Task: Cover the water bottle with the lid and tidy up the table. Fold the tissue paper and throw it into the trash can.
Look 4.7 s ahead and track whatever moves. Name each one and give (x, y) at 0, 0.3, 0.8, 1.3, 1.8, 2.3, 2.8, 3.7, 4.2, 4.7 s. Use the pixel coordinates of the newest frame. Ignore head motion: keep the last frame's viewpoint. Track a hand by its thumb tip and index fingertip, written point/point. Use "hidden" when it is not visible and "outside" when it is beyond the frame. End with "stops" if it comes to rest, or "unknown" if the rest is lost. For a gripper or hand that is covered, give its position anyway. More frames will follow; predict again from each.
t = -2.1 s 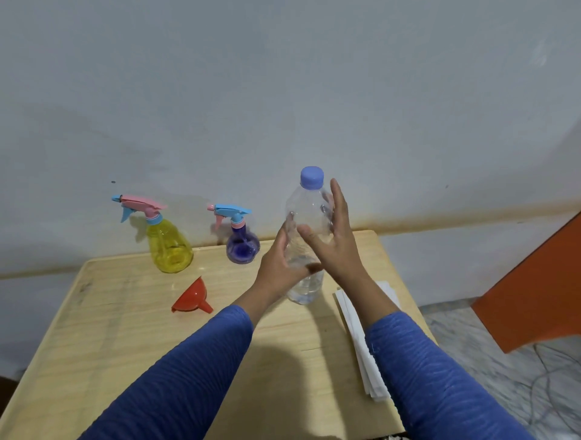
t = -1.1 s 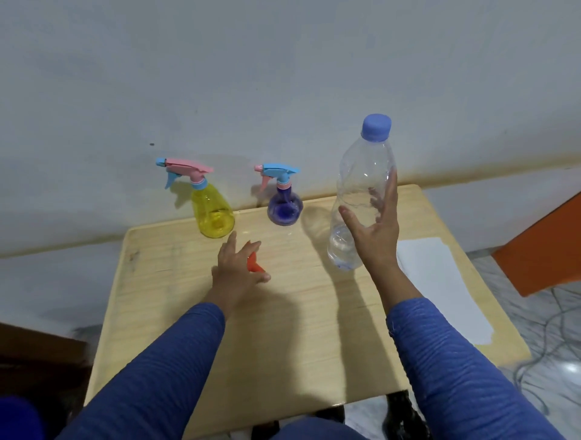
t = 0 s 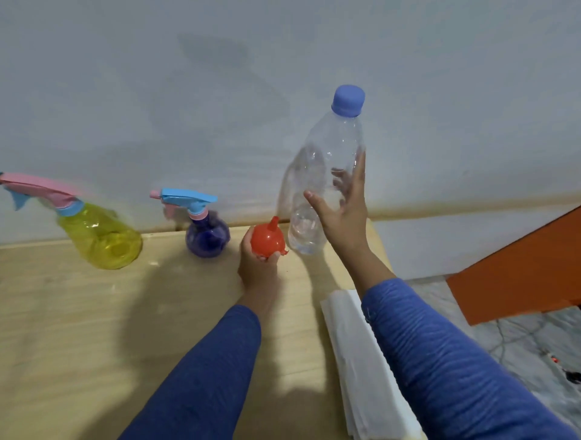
white tissue sheet: (368, 363) (368, 363) (368, 363) (368, 363) (368, 363) (368, 363) (375, 369) (382, 374) (273, 255) (248, 297)
left hand: (280, 254)/(256, 227) (278, 245)/(254, 220) (276, 252)/(244, 238) (282, 257)/(276, 248) (354, 349)/(365, 328) (339, 376)/(361, 356) (343, 381)/(363, 357) (349, 317)/(354, 329) (232, 262)/(248, 256) (232, 308)/(226, 291)
right hand: (306, 194)/(361, 150) (305, 187)/(354, 143) (325, 241)/(349, 205) (369, 277)/(379, 274) (393, 373)/(388, 361) (345, 420)/(368, 390) (370, 416)/(369, 412) (417, 362)/(415, 363) (310, 270)/(310, 271) (272, 319)/(275, 293)

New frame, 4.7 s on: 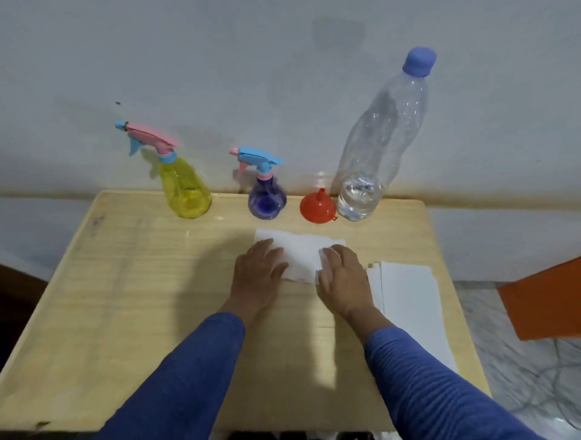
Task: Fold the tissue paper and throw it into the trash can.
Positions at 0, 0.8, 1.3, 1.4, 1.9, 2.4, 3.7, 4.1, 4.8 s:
white tissue sheet: (300, 254) (277, 241) (180, 242) (159, 246) (113, 270) (213, 277) (141, 330) (53, 370) (263, 387)
left hand: (286, 262)/(280, 249) (267, 244)/(259, 222) (162, 251)/(158, 227) (141, 255)/(137, 231) (94, 282)/(88, 259) (195, 289)/(193, 262) (117, 352)/(115, 317) (32, 393)/(27, 357) (241, 421)/(244, 384)
right hand: (320, 279)/(324, 257) (284, 251)/(295, 229) (184, 249)/(196, 226) (164, 252)/(177, 228) (117, 283)/(132, 256) (221, 289)/(232, 263) (147, 349)/(163, 316) (38, 409)/(86, 361) (268, 416)/(279, 374)

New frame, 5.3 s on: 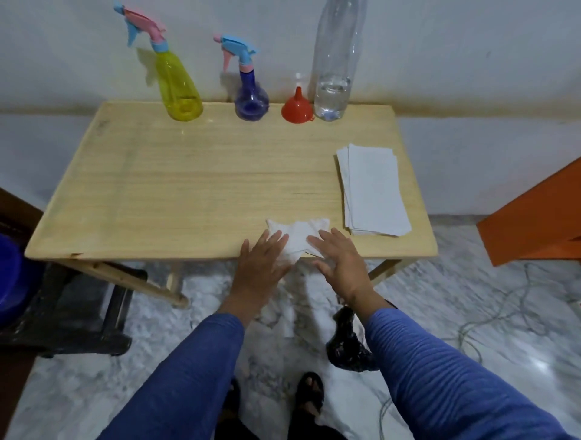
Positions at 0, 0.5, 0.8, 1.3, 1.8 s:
white tissue sheet: (299, 236) (310, 266) (376, 308) (449, 350) (409, 335)
left hand: (293, 262)/(285, 244) (301, 264)/(300, 256) (362, 291)/(367, 287) (439, 331)/(446, 332) (402, 325)/(405, 322)
right hand: (314, 259)/(311, 236) (330, 275)/(335, 267) (402, 318)/(404, 309) (467, 360)/(475, 356) (422, 338)/(422, 335)

